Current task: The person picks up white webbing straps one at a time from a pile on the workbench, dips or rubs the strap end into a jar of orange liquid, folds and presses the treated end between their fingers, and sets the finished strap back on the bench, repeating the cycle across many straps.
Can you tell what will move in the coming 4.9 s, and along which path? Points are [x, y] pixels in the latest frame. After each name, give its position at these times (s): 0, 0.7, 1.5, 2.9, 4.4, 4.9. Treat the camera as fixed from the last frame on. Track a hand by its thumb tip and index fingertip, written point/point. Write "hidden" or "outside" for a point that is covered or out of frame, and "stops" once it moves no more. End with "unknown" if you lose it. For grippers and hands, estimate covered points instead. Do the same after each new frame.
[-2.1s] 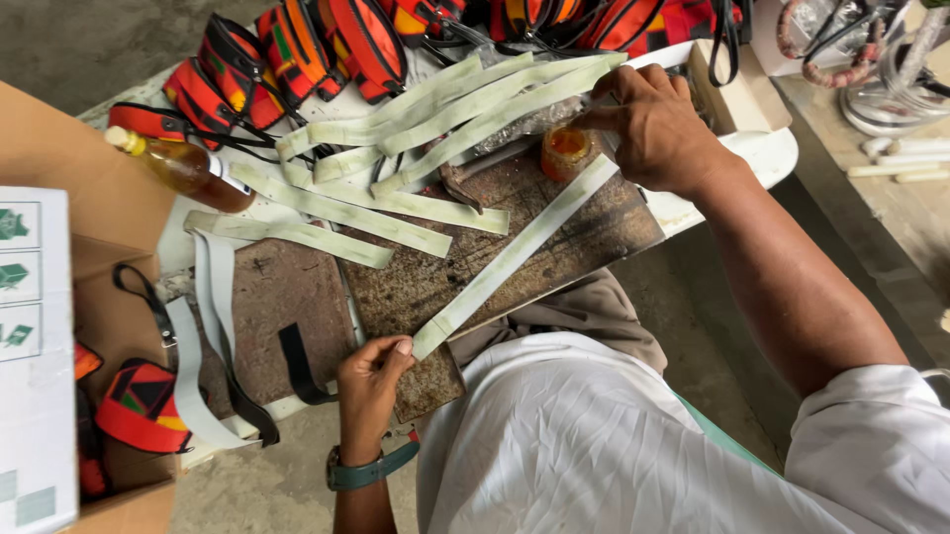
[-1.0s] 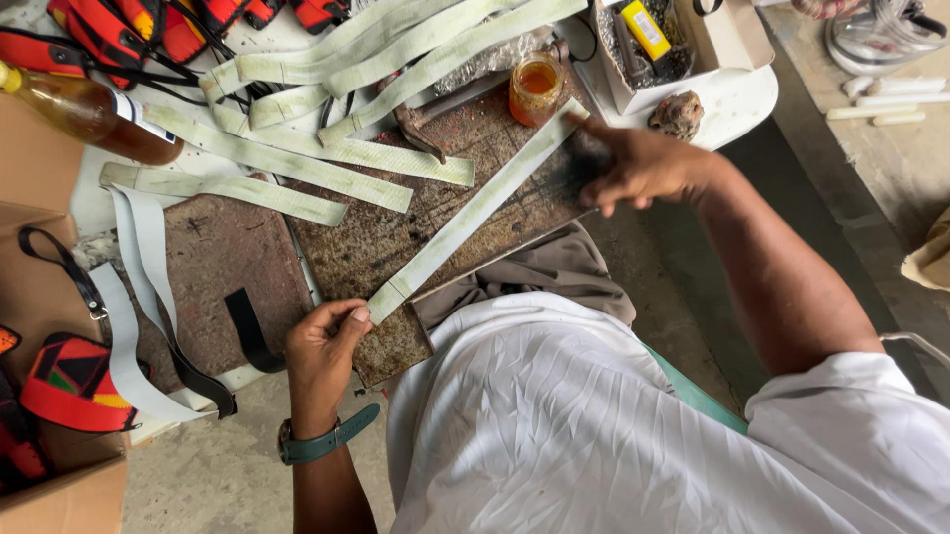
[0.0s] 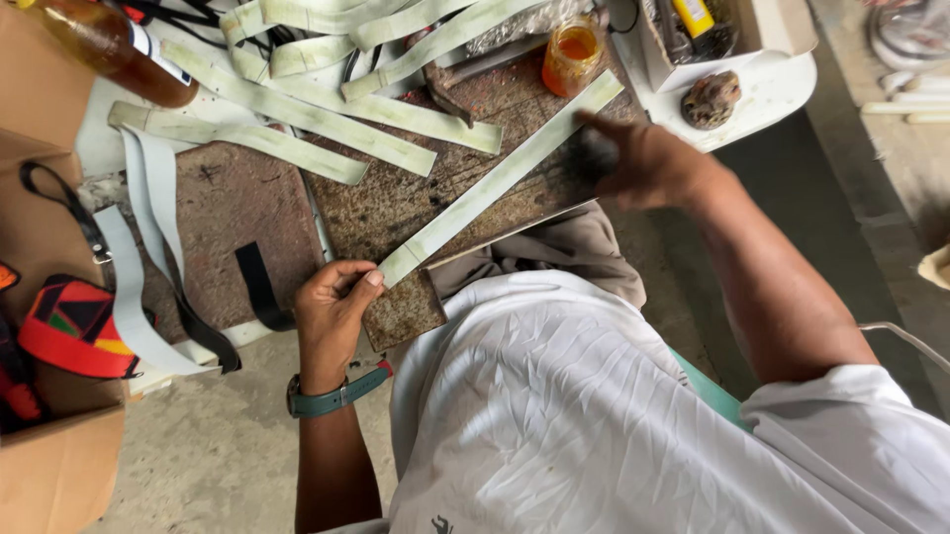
right hand: [600, 200]/[577, 120] [551, 219]/[516, 161] [649, 83]/[597, 65] [494, 272]/[451, 222] [612, 185]/[589, 91] [478, 316]/[425, 229]

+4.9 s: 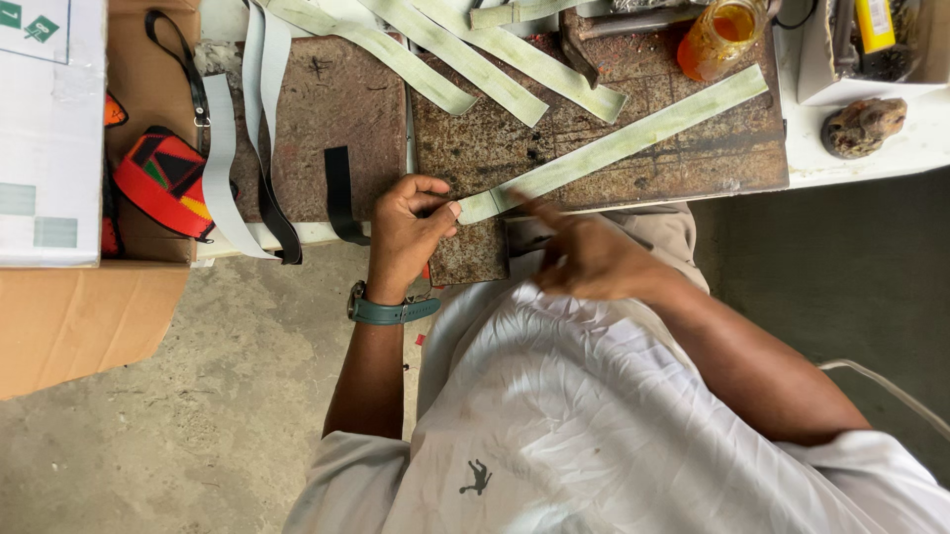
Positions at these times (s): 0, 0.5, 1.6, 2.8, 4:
white webbing strap: [613, 145] [613, 147] [616, 147] [625, 142] outside
left hand: [457, 204]/[447, 188] [455, 201]/[445, 167] [458, 218]/[450, 199] [481, 229]/[462, 201] outside
right hand: [540, 283]/[513, 181] [524, 301]/[482, 210] [598, 232]/[588, 136] [614, 209]/[612, 100] [915, 82]/outside

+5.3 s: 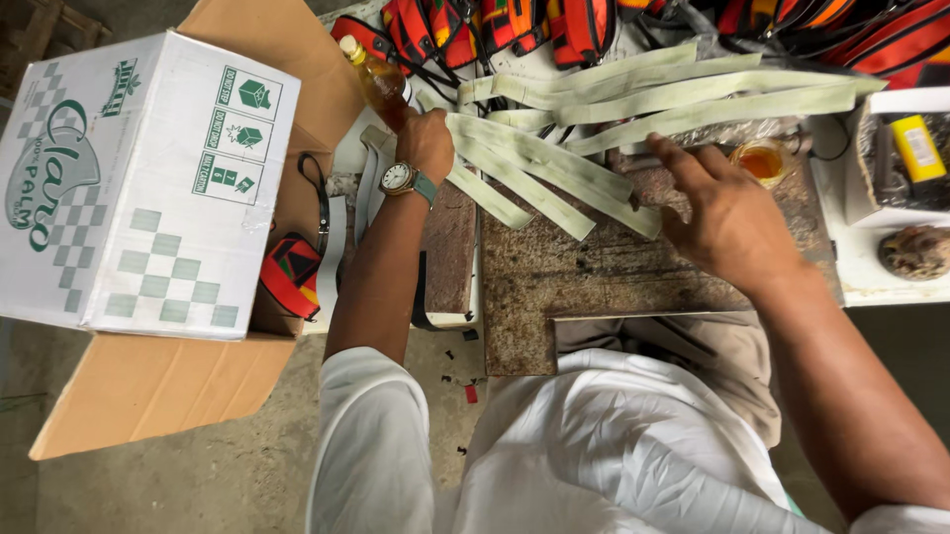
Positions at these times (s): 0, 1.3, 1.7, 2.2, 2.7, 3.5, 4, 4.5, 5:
white webbing strap: [549, 163] [528, 160] stops
white strap with black back: [422, 297] [429, 329] [577, 285] [799, 287] [670, 330] [669, 322] [667, 329] [653, 320] [712, 288]
small orange scrap: hidden hidden hidden hidden [620, 306] [651, 283] [649, 293] [634, 284] [496, 256]
left hand: [439, 113]/[447, 103] [423, 279]/[417, 283] [544, 264]/[547, 263] [572, 310]/[580, 318] [646, 334]/[621, 299] [636, 296]/[636, 281] [626, 288]/[631, 288] [618, 286]/[613, 279] [472, 239]/[489, 253]
right hand: [666, 219]/[659, 136] [650, 278]/[639, 211] [595, 289]/[620, 175] [916, 308]/outside [653, 337]/[662, 232] [656, 309]/[712, 208] [661, 320]/[712, 210] [654, 322]/[703, 213] [718, 277]/[769, 185]

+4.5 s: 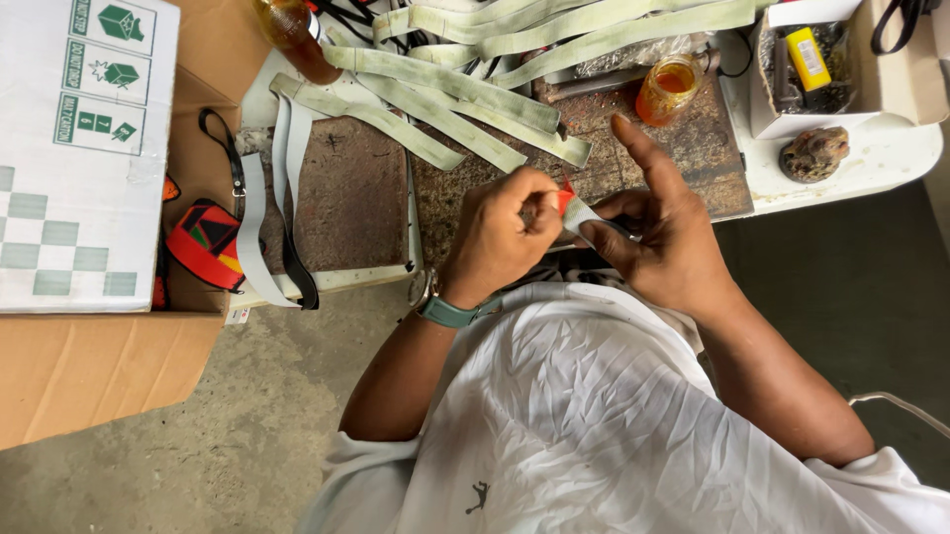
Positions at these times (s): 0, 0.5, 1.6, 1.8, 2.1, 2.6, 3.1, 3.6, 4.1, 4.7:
white strap with black back: [583, 220] [640, 185] [603, 201] [600, 202] [601, 205] [606, 205] [593, 215] [674, 333] [716, 205] [613, 226]
small orange scrap: [566, 197] [426, 183] [386, 304] [375, 303] [399, 316] hidden hidden hidden hidden hidden
reddish-brown square board: [338, 196] [338, 196] [338, 196] [338, 196] [338, 196] [319, 185] stops
left hand: [551, 203]/[545, 197] [400, 170]/[420, 184] [386, 312]/[373, 282] [383, 311]/[384, 273] [371, 287]/[386, 273] [394, 221]/[394, 197] [408, 188]/[408, 191] [765, 43]/[718, 40] [725, 154]/[704, 186] [464, 252]/[470, 240]
right hand: [587, 234]/[623, 118] [641, 185]/[681, 87] [608, 211]/[623, 131] [610, 211]/[621, 128] [609, 213]/[619, 130] [613, 217]/[628, 130] [608, 230]/[602, 149] [717, 328]/[654, 276] [725, 218]/[747, 160] [759, 196]/[752, 138]

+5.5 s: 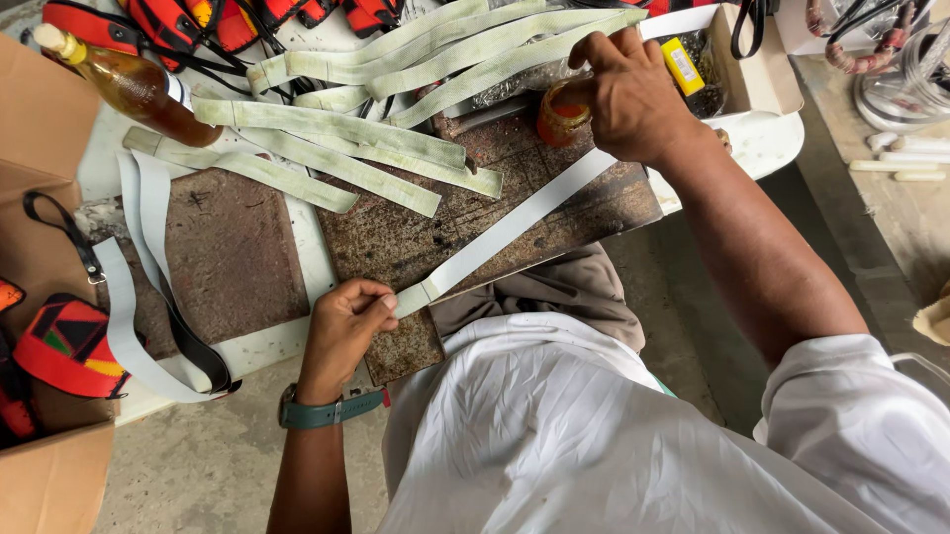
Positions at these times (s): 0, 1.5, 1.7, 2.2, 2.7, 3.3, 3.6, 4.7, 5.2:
white strap with black back: [505, 231] [495, 236] [495, 235] [502, 231] [499, 231] [504, 229] [503, 231] [510, 227] [526, 212]
left hand: [393, 299]/[392, 293] [363, 309]/[363, 302] [360, 306]/[366, 300] [380, 297]/[362, 279] [386, 309]/[378, 297] [384, 306]/[373, 303] [385, 304]/[374, 302] [369, 313]/[360, 301] [393, 320]/[381, 309]
right hand: [608, 98]/[558, 113] [620, 120]/[572, 101] [612, 116]/[565, 106] [674, 191]/[656, 109] [581, 276]/[570, 180] [513, 314]/[500, 215] [495, 330]/[460, 233] [458, 328]/[398, 287] [518, 296]/[470, 240]

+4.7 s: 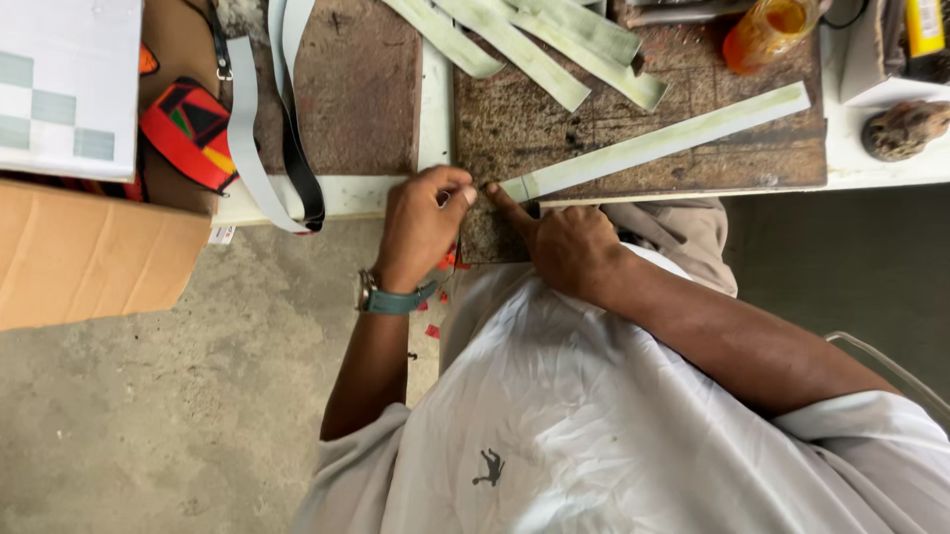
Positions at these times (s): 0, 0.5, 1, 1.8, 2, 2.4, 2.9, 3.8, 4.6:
white strap with black back: [653, 145] [677, 134] [654, 141] [644, 148] [636, 149] [624, 157] [631, 154] [635, 154] [626, 156]
left hand: [473, 192]/[466, 177] [493, 208]/[484, 193] [486, 185]/[479, 153] [485, 206]/[478, 183] [495, 208]/[484, 189] [475, 203]/[477, 195] [475, 195]/[476, 187] [469, 194]/[469, 187] [465, 194]/[471, 188]
right hand: [551, 240]/[507, 176] [629, 223]/[602, 149] [590, 246]/[547, 165] [596, 228]/[572, 186] [789, 83]/[781, 26] [814, 38]/[757, 25] [838, 181]/[869, 56] [693, 236]/[710, 125] [814, 59]/[762, 28]

